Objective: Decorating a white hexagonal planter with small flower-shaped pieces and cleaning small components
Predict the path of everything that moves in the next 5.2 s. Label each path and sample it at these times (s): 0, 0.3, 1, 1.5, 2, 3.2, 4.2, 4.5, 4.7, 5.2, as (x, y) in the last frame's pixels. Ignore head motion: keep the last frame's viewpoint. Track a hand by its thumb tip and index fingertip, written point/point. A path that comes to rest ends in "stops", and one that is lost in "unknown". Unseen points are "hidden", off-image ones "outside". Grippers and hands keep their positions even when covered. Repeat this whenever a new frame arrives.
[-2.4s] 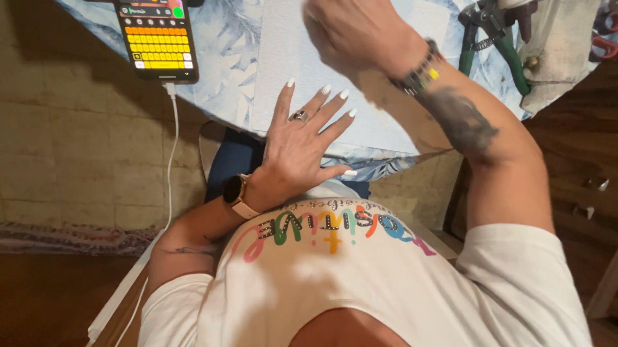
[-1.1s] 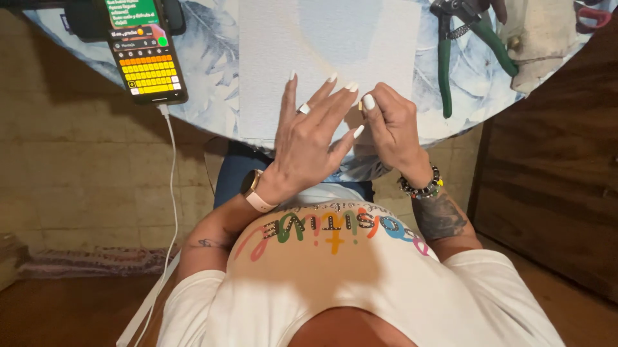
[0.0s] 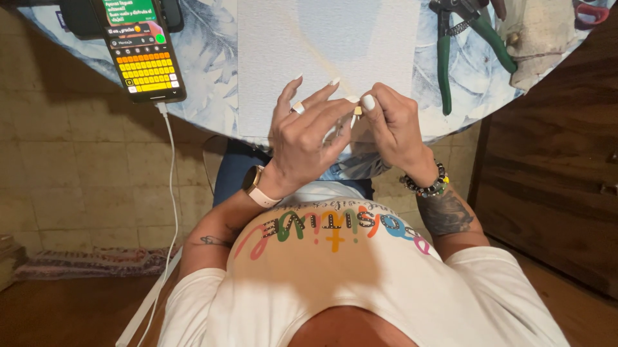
small yellow tile piece: (357, 111) (356, 108) hidden hidden hidden (345, 108) (339, 115) stops
left hand: (350, 119)/(357, 106) (350, 117)/(356, 105) (340, 156)/(336, 108) (340, 158)/(333, 107) (338, 158)/(332, 108) (332, 123)/(343, 97) (340, 124)/(342, 101) stops
right hand: (369, 98)/(360, 109) (362, 102)/(356, 115) (289, 21)/(303, 22) (372, 105)/(379, 108) (300, 29)/(315, 44) (358, 102)/(345, 115) (348, 114)/(333, 123) (348, 114)/(332, 121) (349, 112)/(335, 127) (352, 114)/(339, 131)

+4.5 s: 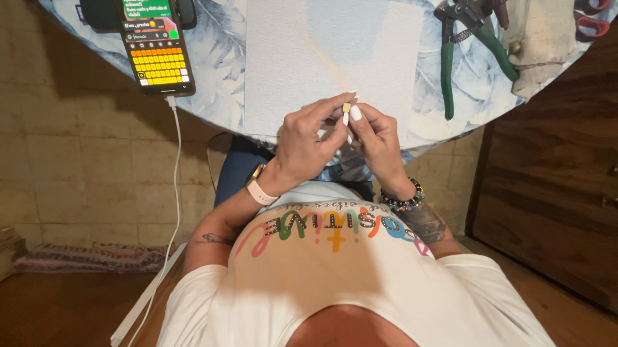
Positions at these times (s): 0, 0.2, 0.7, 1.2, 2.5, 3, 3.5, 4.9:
small yellow tile piece: (347, 108) (347, 108) (350, 111) (369, 100) hidden hidden (425, 31) (425, 31)
small yellow tile piece: hidden hidden hidden hidden hidden hidden (360, 77) (343, 97)
left hand: (345, 117)/(351, 94) (345, 117)/(351, 94) (346, 120)/(354, 97) (351, 128)/(356, 87) (333, 110)/(326, 76) (335, 107)/(329, 76) (349, 89)/(352, 60) (326, 144)/(323, 103)
right hand: (356, 110)/(340, 116) (357, 107)/(343, 122) (360, 109)/(347, 126) (375, 100)/(363, 101) (433, 12)/outside outside (364, 74)/(366, 77) (349, 97)/(352, 103)

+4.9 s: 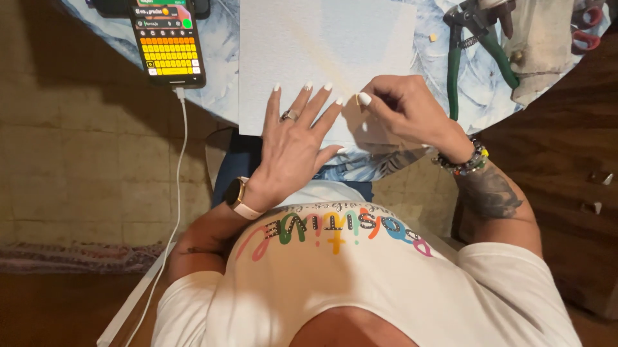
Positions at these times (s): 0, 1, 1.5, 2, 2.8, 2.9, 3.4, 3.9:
small yellow tile piece: (358, 99) hidden hidden hidden hidden hidden (381, 97) (378, 96)
left hand: (339, 145)/(339, 105) (339, 154)/(336, 107) (338, 153)/(334, 106) (342, 153)/(337, 105) (342, 153)/(337, 105) (342, 154)/(338, 105) (362, 123)/(366, 83) (374, 126)/(379, 88)
right hand: (365, 100)/(367, 106) (299, 19)/(319, 23) (347, 78)/(361, 80) (304, 9)/(320, 18) unknown

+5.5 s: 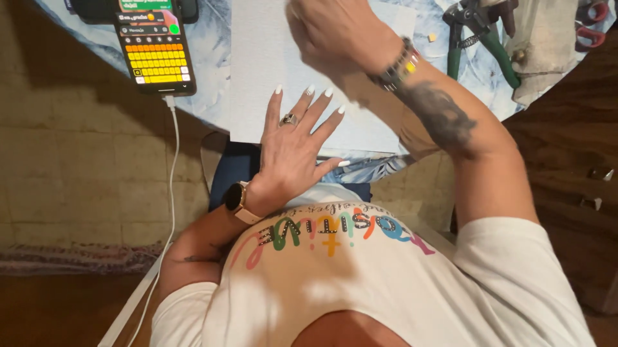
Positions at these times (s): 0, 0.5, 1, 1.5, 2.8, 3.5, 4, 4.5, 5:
small yellow tile piece: hidden (375, 105) (366, 111) (367, 115) hidden hidden hidden hidden hidden
left hand: (343, 158)/(341, 110) (355, 141)/(351, 96) (362, 133)/(372, 95) (355, 126)/(367, 104) (344, 157)/(337, 105) (345, 158)/(338, 106) (347, 161)/(338, 107) (342, 158)/(336, 106) (342, 159)/(336, 107)

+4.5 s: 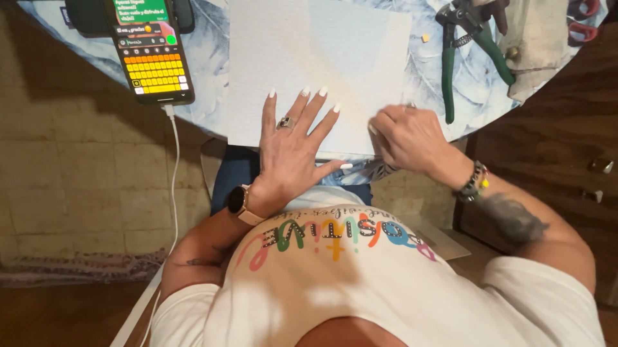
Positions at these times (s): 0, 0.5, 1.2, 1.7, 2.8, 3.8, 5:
small yellow tile piece: hidden hidden (370, 111) (365, 117) (343, 109) hidden hidden
left hand: (344, 161)/(337, 110) (344, 162)/(337, 112) (357, 134)/(360, 95) (356, 140)/(369, 107) (348, 149)/(343, 117) (345, 180)/(335, 124) (344, 170)/(337, 117)

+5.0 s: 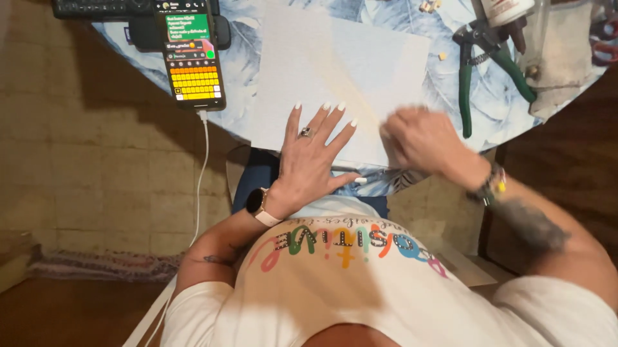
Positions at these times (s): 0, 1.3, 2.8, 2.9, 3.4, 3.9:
left hand: (358, 177)/(353, 126) (366, 136)/(376, 105) (363, 169)/(357, 123) (361, 169)/(356, 122) (361, 137)/(370, 105) (359, 140)/(372, 117)
right hand: (391, 132)/(395, 132) (385, 114)/(378, 125) (318, 42)/(335, 58) (347, 97)/(355, 95) (386, 117)/(379, 129) (386, 116)/(378, 130)

